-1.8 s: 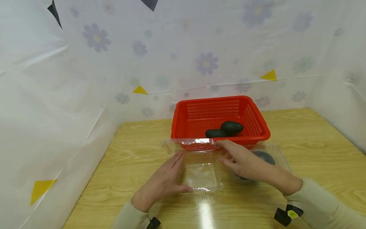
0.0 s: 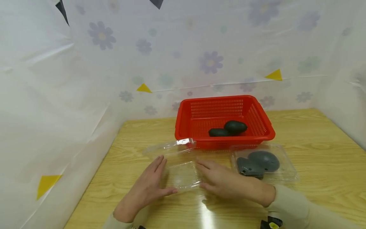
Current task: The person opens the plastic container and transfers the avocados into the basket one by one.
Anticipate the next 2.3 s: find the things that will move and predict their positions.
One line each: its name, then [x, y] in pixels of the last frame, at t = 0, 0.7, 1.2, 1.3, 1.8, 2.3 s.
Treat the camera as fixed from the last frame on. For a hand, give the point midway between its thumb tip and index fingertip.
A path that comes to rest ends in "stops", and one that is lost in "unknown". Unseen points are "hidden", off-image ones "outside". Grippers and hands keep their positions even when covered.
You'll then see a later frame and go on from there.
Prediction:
empty clear plastic clamshell container: [177, 165] [167, 164] [157, 160] [155, 159] [152, 155] [153, 154]
left hand: [172, 174] [162, 173] [155, 169] [153, 168] [150, 163] [152, 160]
right hand: [199, 174] [186, 170] [177, 165] [175, 164] [171, 159] [173, 156]

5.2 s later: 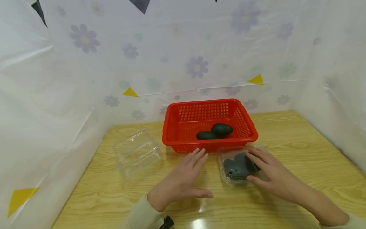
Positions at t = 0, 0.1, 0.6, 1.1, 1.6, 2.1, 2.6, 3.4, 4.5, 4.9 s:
clear plastic clamshell avocado container: [245, 166] [245, 166] [245, 166] [244, 166] [237, 166] [230, 167] [220, 168] [206, 168] [202, 168] [202, 168]
dark green avocado: [246, 162] [246, 162] [247, 161] [247, 162] [239, 162] [232, 163] [223, 164] [210, 164] [204, 164] [206, 165]
dark green avocado: [235, 170] [235, 170] [235, 170] [235, 171] [229, 171] [222, 173] [213, 174] [199, 175] [194, 175] [193, 173]
right hand: [247, 166] [250, 166] [253, 165] [251, 166] [244, 165] [237, 166] [228, 168] [214, 168] [207, 169] [212, 171]

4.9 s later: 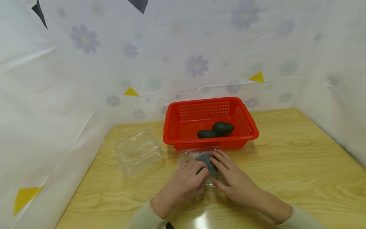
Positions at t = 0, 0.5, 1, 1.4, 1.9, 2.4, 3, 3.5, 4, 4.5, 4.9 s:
left hand: [206, 177] [197, 177] [196, 175] [197, 176] [197, 175] [200, 176] [203, 177] [206, 170] [212, 164] [209, 164] [200, 166]
right hand: [213, 169] [216, 171] [230, 163] [232, 166] [233, 170] [233, 170] [234, 172] [232, 173] [233, 173] [232, 174] [230, 175]

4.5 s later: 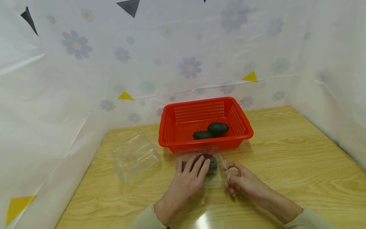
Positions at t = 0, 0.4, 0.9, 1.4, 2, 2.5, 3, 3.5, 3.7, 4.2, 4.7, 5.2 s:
clear plastic clamshell avocado container: [201, 167] [200, 167] [201, 166] [200, 166] [199, 166] [199, 166] [194, 170] [186, 170] stops
dark green avocado: [205, 163] [205, 163] [205, 163] [205, 163] [205, 163] [205, 165] [201, 173] [191, 175] [189, 173] stops
dark green avocado: [188, 169] [188, 169] [188, 169] [188, 169] [188, 169] [191, 174] [186, 184] [177, 185] stops
left hand: [205, 165] [196, 167] [192, 163] [186, 160] [196, 174] [194, 172] [193, 178] [183, 179] [182, 178] unknown
right hand: [228, 174] [226, 176] [228, 173] [227, 166] [223, 166] [220, 163] [216, 170] [205, 170] [202, 170] [193, 177] [188, 175] [187, 175]

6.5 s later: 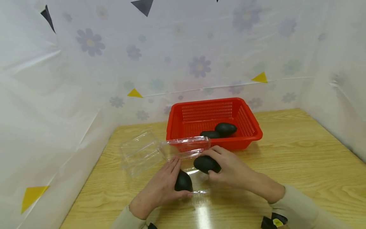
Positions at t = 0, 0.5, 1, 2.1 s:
dark green avocado: [207, 165] [214, 162] [221, 154] [227, 134]
right hand: [206, 164] [213, 161] [220, 152] [226, 133]

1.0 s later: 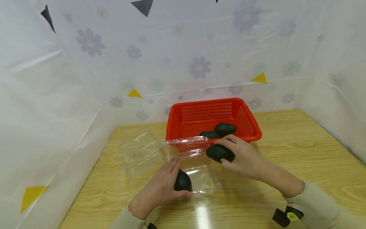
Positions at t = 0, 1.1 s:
dark green avocado: [220, 154] [226, 134]
right hand: [220, 152] [226, 133]

